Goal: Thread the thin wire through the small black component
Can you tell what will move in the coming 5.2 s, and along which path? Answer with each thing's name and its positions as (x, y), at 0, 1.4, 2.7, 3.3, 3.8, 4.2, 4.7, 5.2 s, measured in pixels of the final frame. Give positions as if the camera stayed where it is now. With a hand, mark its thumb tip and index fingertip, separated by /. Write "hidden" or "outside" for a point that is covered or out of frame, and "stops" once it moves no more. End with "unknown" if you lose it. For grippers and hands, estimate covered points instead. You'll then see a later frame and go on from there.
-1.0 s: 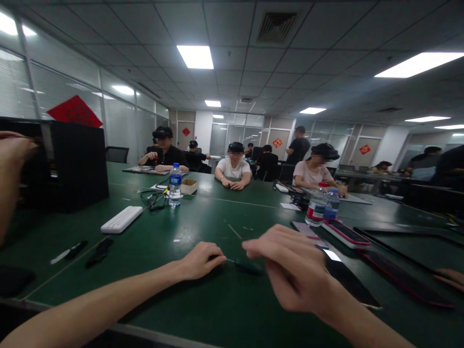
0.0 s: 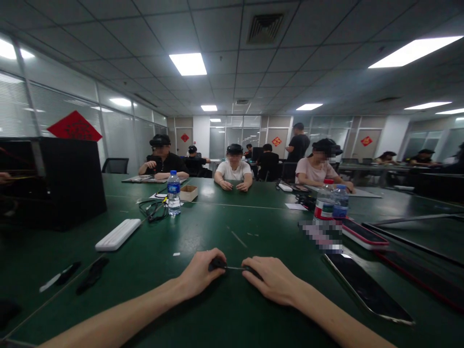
right hand: (245, 273)/(243, 268) (244, 273)/(242, 281) (244, 272)/(242, 279) (245, 274)/(245, 279) (243, 277)/(242, 281) stops

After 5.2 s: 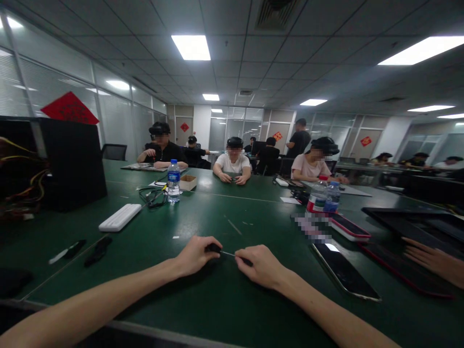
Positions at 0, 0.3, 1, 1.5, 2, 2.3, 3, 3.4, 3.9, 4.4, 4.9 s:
right hand: (237, 260)/(235, 263) (237, 259)/(234, 264) (236, 258)/(232, 260) (236, 255)/(234, 258) (236, 257)/(234, 261) (235, 260)/(232, 264) (233, 267)/(230, 271) (236, 263)/(234, 267) (236, 259)/(234, 263) (237, 255)/(235, 259) (238, 257)/(240, 265)

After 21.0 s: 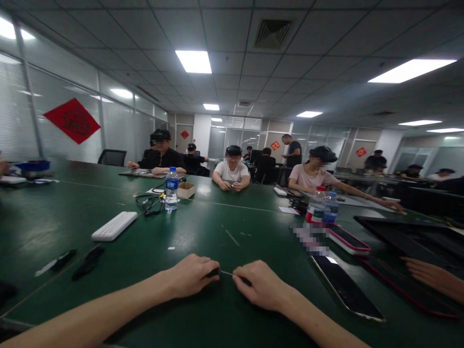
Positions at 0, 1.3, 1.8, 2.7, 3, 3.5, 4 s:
thin screwdriver with dark green handle: (241, 278) (234, 267) (234, 269) (233, 268) (233, 269) (239, 274) (240, 275)
small black component: (213, 272) (207, 260) (207, 261) (207, 262) (208, 264) (209, 271) (209, 271)
left hand: (217, 277)/(219, 272) (212, 265)/(212, 263) (213, 267)/(213, 265) (213, 269)/(214, 265) (213, 270)/(214, 267) (215, 278)/(217, 273) (216, 279)/(218, 274)
right hand: (235, 277)/(236, 286) (235, 269)/(227, 262) (235, 271)/(226, 264) (235, 272)/(226, 266) (235, 271)/(227, 266) (234, 273)/(230, 272) (235, 273)/(230, 273)

